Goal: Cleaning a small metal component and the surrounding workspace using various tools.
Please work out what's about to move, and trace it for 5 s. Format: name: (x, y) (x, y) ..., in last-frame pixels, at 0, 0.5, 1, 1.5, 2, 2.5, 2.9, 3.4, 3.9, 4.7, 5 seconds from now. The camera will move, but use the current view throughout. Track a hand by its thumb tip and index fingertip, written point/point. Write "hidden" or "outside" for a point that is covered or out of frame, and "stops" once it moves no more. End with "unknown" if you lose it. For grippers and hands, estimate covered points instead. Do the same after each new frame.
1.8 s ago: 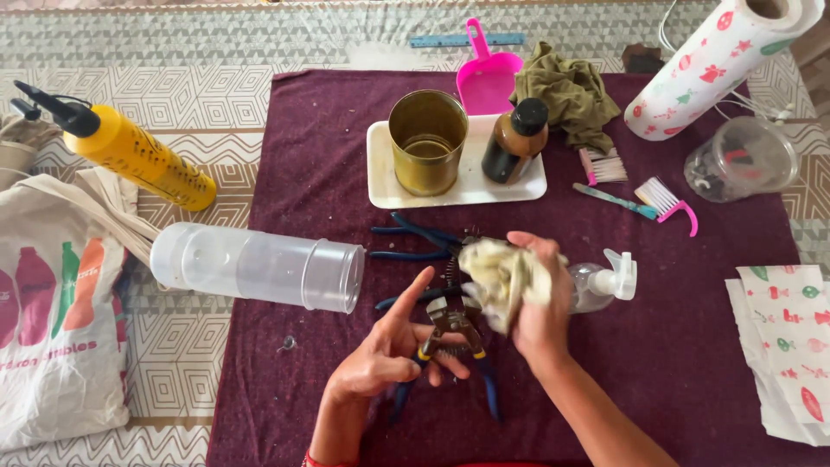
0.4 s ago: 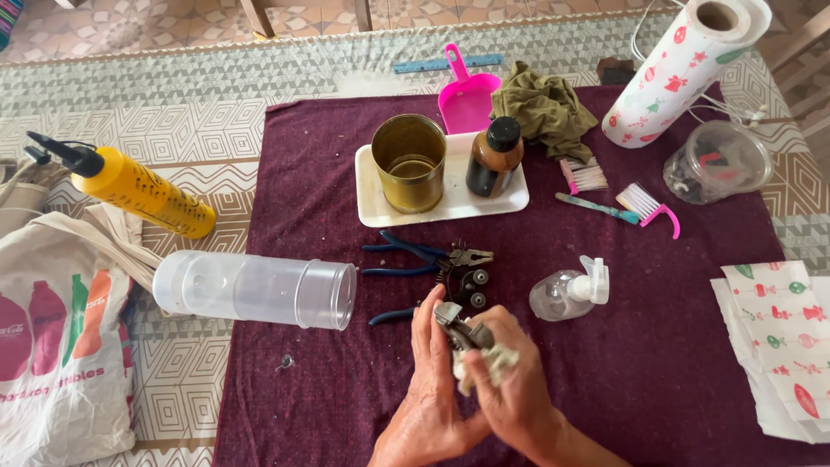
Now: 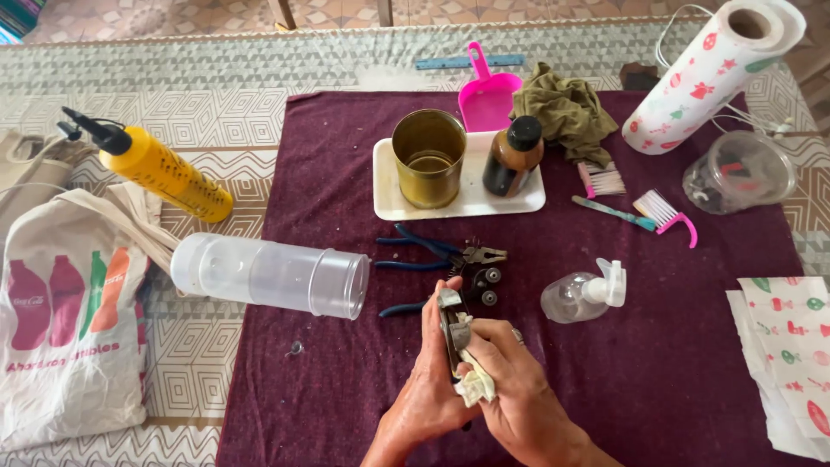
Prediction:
blue-handled end-cutting nippers with yellow collars: (454, 332) (429, 357) (429, 356) (449, 338) (465, 337) (427, 354) (435, 336) (477, 347) (442, 363) (430, 331) (426, 320)
stained off-white rag: (477, 379) (479, 352) (480, 393) (449, 393) (471, 382) (479, 387) (428, 363) (486, 353) (473, 374) (464, 318) (534, 292)
left hand: (489, 369)/(438, 288) (470, 377)/(453, 305) (457, 366)/(456, 308) (460, 345)/(455, 324) (493, 355)/(473, 333) (449, 330)/(443, 332) (460, 346)/(447, 336) (476, 371)/(488, 347) (468, 374)/(479, 356) (449, 354)/(454, 358) (448, 337)/(461, 287)
right hand: (465, 366)/(451, 332) (487, 345)/(465, 326) (496, 462)/(475, 385) (431, 379)/(427, 365) (456, 377)/(475, 390) (475, 375)/(492, 378) (444, 403)/(411, 381) (458, 409)/(445, 397) outside (416, 372)/(405, 370) (523, 277)/(528, 256)

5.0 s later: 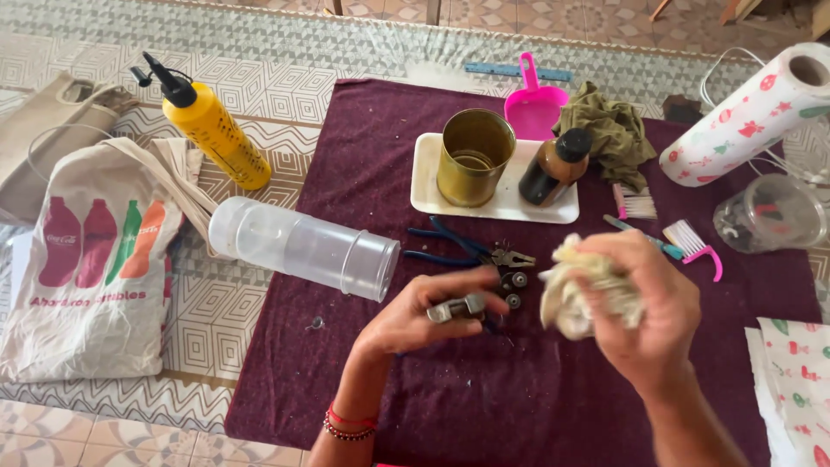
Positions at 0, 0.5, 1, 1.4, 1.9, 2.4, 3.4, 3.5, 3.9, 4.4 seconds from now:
blue-handled end-cutting nippers with yellow collars: (460, 310) (449, 321) (464, 334) (465, 350) (466, 338) (450, 327) stops
stained off-white rag: (586, 292) (478, 325) (522, 282) (473, 298) (522, 333) (496, 344) (490, 325) (518, 323) (543, 306) (504, 305)
left hand: (481, 329)/(498, 283) (482, 352)/(485, 295) (474, 338)/(485, 291) (450, 285)/(483, 295) (431, 283)/(480, 291) (415, 281)/(459, 278) (400, 294)/(428, 289) (395, 293)/(426, 288) (432, 318)/(438, 319) (425, 319)/(423, 312)
right hand: (578, 276)/(583, 257) (454, 282)/(454, 281) (513, 283)/(524, 265) (476, 320)/(465, 306) (533, 307)/(511, 307) (498, 363)/(494, 331) (477, 305)/(481, 290) (515, 310)/(526, 300) (512, 312)/(550, 292) (521, 320)/(499, 292)

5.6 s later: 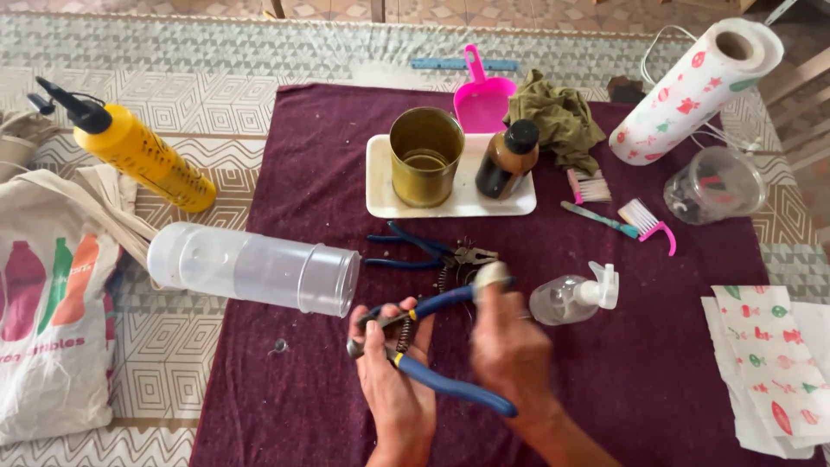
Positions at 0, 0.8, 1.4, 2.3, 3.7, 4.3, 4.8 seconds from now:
blue-handled end-cutting nippers with yellow collars: (412, 340) (407, 337) (407, 337) (446, 334) (453, 333) (446, 332) (436, 335)
stained off-white rag: (492, 278) (467, 306) (515, 333) (416, 370) (414, 379) (436, 429) (488, 388)
left hand: (370, 327)/(363, 310) (375, 320)/(376, 310) (376, 307)/(382, 290) (436, 281)/(444, 284) (442, 278)/(460, 271) (434, 274)/(450, 266) (399, 281)/(437, 252)
right hand: (488, 309)/(492, 273) (474, 319)/(464, 296) (477, 358)/(543, 318) (439, 392)/(415, 376) (450, 382)/(440, 388) (439, 459)/(412, 441) (497, 344)/(470, 329)

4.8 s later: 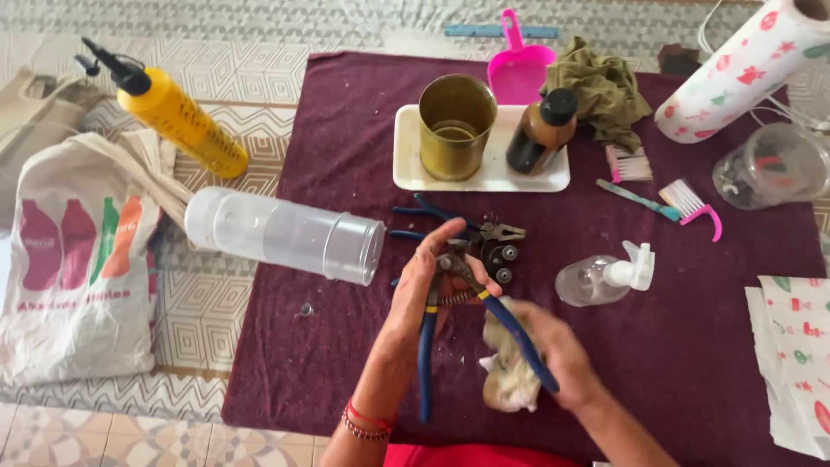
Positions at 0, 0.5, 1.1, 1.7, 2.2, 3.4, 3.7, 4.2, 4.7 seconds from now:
blue-handled end-cutting nippers with yellow collars: (460, 309) (475, 295) (478, 293) (474, 305) (470, 295) (464, 293) (461, 295) (460, 292) (451, 289)
stained off-white rag: (510, 366) (495, 348) (498, 317) (502, 281) (464, 342) (484, 329) (488, 342) (499, 258) (488, 341)
left hand: (426, 254)/(465, 227) (485, 320)/(476, 272) (496, 335)/(472, 269) (467, 369)/(472, 286) (467, 358)/(482, 304) (451, 330)/(407, 299) (438, 330)/(405, 299) (433, 342)/(401, 298) (453, 344)/(404, 279)
right hand: (522, 323)/(494, 307) (511, 313)/(491, 291) (489, 318)/(489, 311) (488, 304)/(476, 281) (478, 351)/(454, 331) (480, 340)/(457, 318) (467, 351)/(449, 341) (503, 287)/(487, 268) (485, 349)/(469, 307)

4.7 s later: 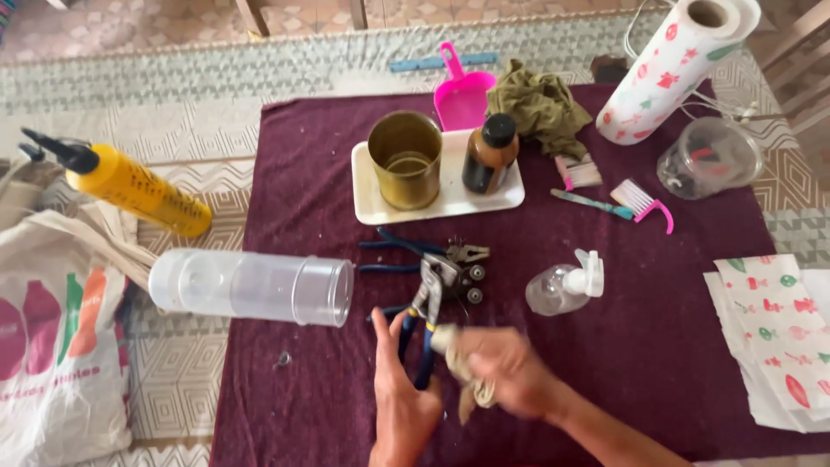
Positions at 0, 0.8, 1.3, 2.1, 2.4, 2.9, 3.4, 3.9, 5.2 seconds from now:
blue-handled end-cutting nippers with yellow collars: (423, 319) (423, 290) (409, 304) (431, 314) (449, 321) (470, 315) (398, 337) (292, 342) (299, 434)
stained off-white rag: (464, 367) (409, 327) (484, 363) (485, 336) (486, 387) (478, 357) stops
tall translucent plastic container: (252, 287) (252, 287) (252, 287) (252, 287) (252, 287) (251, 292) (366, 335) (306, 326) (328, 422)
blue-handled wheeled tile nippers: (438, 288) (438, 288) (438, 288) (438, 288) (438, 288) (438, 288) (438, 288) hidden (434, 232)
left hand: (432, 374)/(374, 316) (378, 327)/(438, 286) (355, 336)/(409, 275) (487, 404)/(446, 288) (503, 423)/(494, 305) (270, 322)/(319, 252) (391, 357)/(293, 319) (351, 342)/(234, 367) outside/(231, 416)
right hand: (461, 375)/(441, 335) (393, 348)/(403, 318) (458, 380)/(460, 372) (499, 416)/(527, 303) (520, 390)/(552, 309) (527, 298)/(535, 281) (451, 317)/(462, 269) (301, 395)/(238, 337) (448, 232)/(461, 147)

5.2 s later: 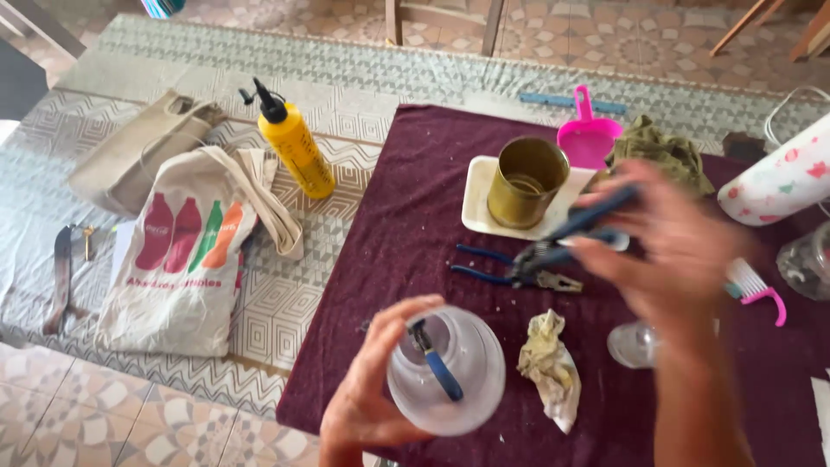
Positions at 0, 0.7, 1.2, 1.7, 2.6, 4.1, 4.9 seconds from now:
blue-handled end-cutting nippers with yellow collars: (434, 361) (441, 366) (449, 350) (436, 297) (455, 373) (420, 298) (387, 183)
stained off-white rag: (550, 368) (550, 368) (550, 368) (550, 368) (550, 368) hidden (558, 349)
tall translucent plastic container: (442, 366) (449, 371) (462, 349) (432, 293) (467, 365) (418, 294) (384, 172)
blue-handled wheeled tile nippers: (571, 236) (476, 370) (461, 368) (437, 308) (475, 380) (418, 289) hidden
blue-handled combination pliers: (521, 272) (521, 272) (521, 272) (521, 272) (589, 434) (427, 282) (383, 147)
left hand: (451, 418)/(400, 324) (452, 413)/(432, 311) (464, 395)/(440, 289) (444, 355)/(381, 258) (510, 426)/(416, 346) (452, 329)/(336, 269) (401, 162)/(300, 99)
right hand: (583, 239)/(618, 169) (466, 368)/(441, 352) (469, 330)/(434, 304) (484, 280)/(489, 235) (727, 451)/(696, 440) (490, 341)/(509, 287) (553, 366)/(556, 346)

